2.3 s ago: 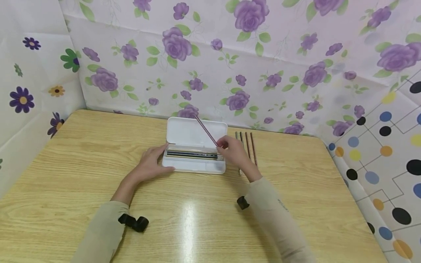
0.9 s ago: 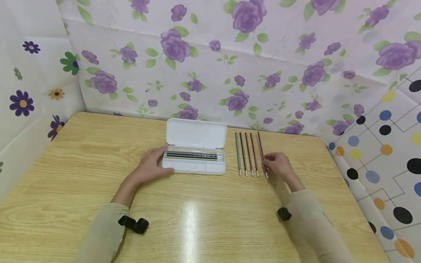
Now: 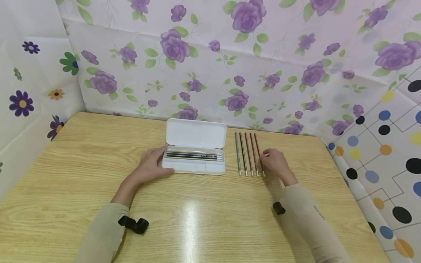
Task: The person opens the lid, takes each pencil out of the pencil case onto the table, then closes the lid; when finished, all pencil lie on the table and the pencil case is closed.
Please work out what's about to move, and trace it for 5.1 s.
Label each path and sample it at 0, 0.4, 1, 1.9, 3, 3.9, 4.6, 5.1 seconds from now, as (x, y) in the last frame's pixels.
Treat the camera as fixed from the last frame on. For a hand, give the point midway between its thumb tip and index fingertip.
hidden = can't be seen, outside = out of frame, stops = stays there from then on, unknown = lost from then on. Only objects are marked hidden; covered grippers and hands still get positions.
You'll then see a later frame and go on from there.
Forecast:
dark blue pencil: (193, 153) (193, 153) (193, 153) (191, 154) (194, 143) (237, 135) (262, 147) (265, 154)
right hand: (258, 154) (244, 150) (213, 152) (200, 155) (203, 148) (236, 139) (259, 150) (262, 156)

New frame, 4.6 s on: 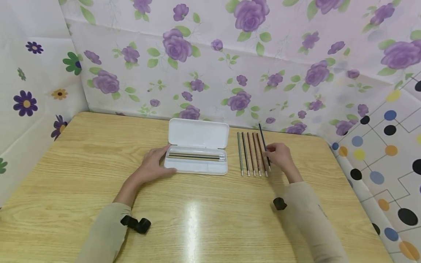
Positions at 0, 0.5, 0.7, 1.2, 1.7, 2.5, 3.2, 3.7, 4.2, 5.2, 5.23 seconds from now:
dark blue pencil: (264, 147) (268, 155) (268, 155) (268, 155) (263, 154) stops
tan pencil: (196, 154) (196, 154) (196, 154) (196, 154) (196, 154) (196, 154) (193, 155) (194, 157) (193, 150) (259, 132) (262, 136)
right hand: (261, 150) (264, 156) (264, 156) (264, 153) (250, 147) (204, 153) (201, 155) (201, 156) (203, 151) (256, 135) (258, 136)

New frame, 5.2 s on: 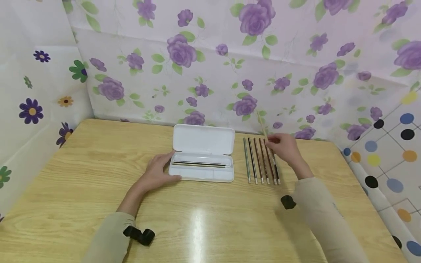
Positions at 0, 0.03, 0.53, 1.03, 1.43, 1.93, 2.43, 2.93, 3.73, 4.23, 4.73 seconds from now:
tan pencil: (266, 137) (270, 141) (280, 156) (279, 161) (278, 161) (275, 160) (279, 162) stops
dark green pencil: (201, 164) (201, 164) (201, 164) (201, 164) (201, 164) (201, 164) (201, 164) (201, 164) (198, 164) (198, 163) (199, 154)
right hand: (263, 140) (265, 141) (276, 156) (275, 162) stops

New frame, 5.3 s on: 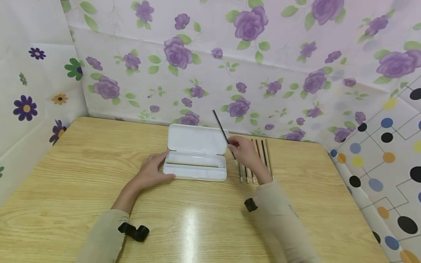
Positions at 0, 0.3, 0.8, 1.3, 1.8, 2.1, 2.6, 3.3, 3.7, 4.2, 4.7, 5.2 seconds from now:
dark green pencil: (225, 136) (240, 133) (266, 145) (274, 158) stops
right hand: (225, 143) (239, 141) (262, 147) (271, 160) (271, 162) (271, 162) (271, 160) (244, 152) (219, 159) (204, 162) stops

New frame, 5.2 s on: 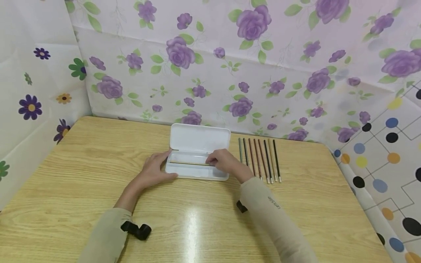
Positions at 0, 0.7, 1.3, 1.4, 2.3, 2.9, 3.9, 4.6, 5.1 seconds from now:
tan pencil: (196, 164) (197, 165) (199, 147) (204, 142) (270, 150) (283, 161) stops
right hand: (207, 163) (207, 164) (209, 155) (213, 152) (267, 152) (279, 165) (280, 164) (246, 153) (216, 158)

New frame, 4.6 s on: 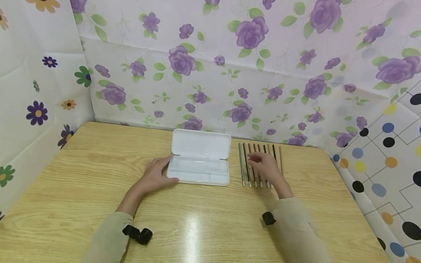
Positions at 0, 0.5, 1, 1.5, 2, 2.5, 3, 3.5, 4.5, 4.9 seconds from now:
light teal pencil: hidden hidden (195, 172) (195, 169) (195, 168) (201, 155) (240, 140) (257, 150) (288, 167) (288, 167)
right hand: (246, 157) (217, 162) (202, 169) (202, 169) (202, 168) (208, 158) (240, 146) unknown

